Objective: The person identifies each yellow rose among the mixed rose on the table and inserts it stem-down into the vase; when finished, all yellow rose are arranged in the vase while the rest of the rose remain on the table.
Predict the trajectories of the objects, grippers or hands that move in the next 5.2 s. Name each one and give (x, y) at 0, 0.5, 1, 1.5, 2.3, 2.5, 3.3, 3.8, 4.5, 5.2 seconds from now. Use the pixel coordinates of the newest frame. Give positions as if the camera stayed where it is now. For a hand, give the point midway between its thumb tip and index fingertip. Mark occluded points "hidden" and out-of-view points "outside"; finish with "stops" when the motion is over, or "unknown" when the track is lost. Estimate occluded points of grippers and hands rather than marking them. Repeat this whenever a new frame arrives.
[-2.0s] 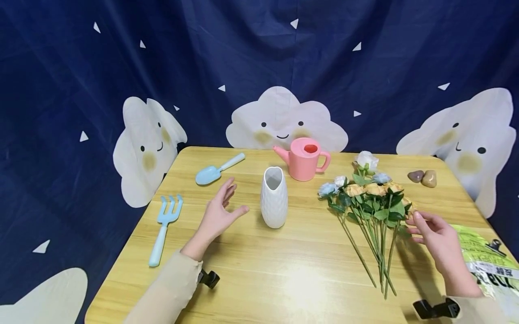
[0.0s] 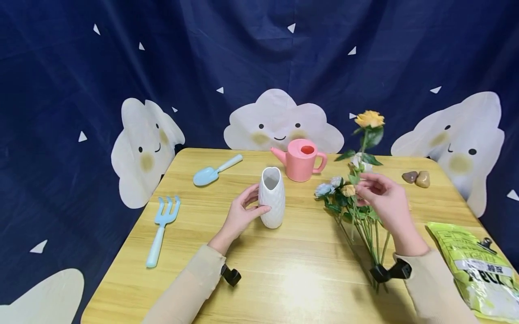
yellow rose: (362, 153) (318, 92) (285, 88) (257, 128) (264, 178) stops
yellow rose: (396, 220) (396, 220) (396, 220) (396, 220) (396, 220) (396, 220) (396, 220) (396, 220) (395, 227) (413, 207)
right hand: (356, 183) (309, 134) (279, 128) (268, 158) (326, 179) (343, 185) (399, 216) (392, 240) (385, 248) (404, 229)

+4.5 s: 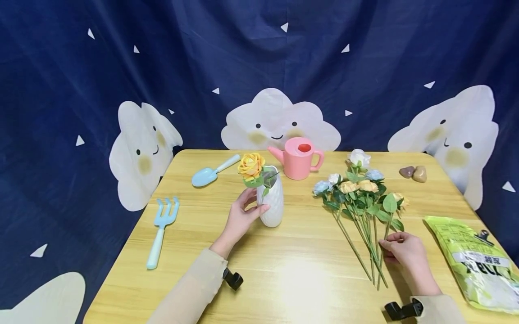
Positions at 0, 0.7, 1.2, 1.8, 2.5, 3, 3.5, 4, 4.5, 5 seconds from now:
yellow rose: (390, 221) (408, 201) (402, 173) (341, 137) (312, 60) (276, 94) (256, 148) (254, 151) stops
right hand: (383, 244) (402, 224) (392, 198) (335, 163) (297, 103) (275, 131) (275, 156) (307, 166) (348, 182) (367, 212)

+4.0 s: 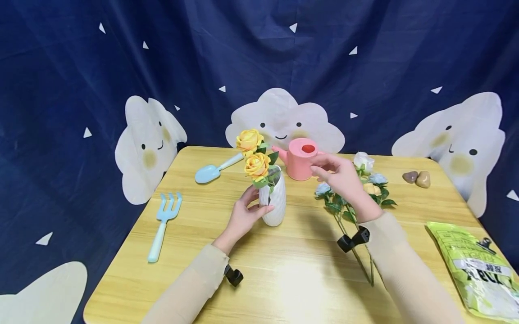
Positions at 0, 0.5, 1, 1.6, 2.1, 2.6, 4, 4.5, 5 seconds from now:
yellow rose: (359, 207) (359, 207) (359, 207) (359, 207) (361, 209) (366, 190) (338, 86) (316, 75) (289, 114)
right hand: (311, 166) (351, 184) (369, 215) (363, 229) (365, 225) (367, 206) (323, 115) (300, 107) (283, 138)

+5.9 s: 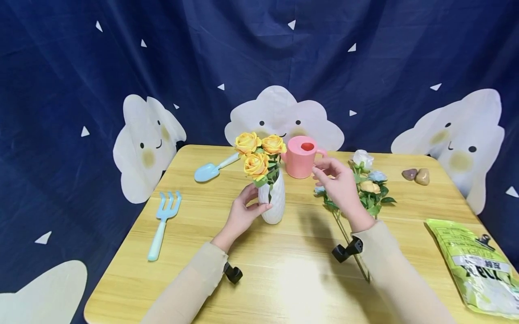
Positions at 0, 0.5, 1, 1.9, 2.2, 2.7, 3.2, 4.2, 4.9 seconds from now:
yellow rose: (369, 204) (369, 204) (369, 204) (367, 208) (370, 207) (379, 190) (370, 164) (340, 97) (301, 147)
right hand: (313, 168) (349, 180) (381, 201) (369, 224) (371, 223) (379, 204) (363, 183) (318, 123) (287, 165)

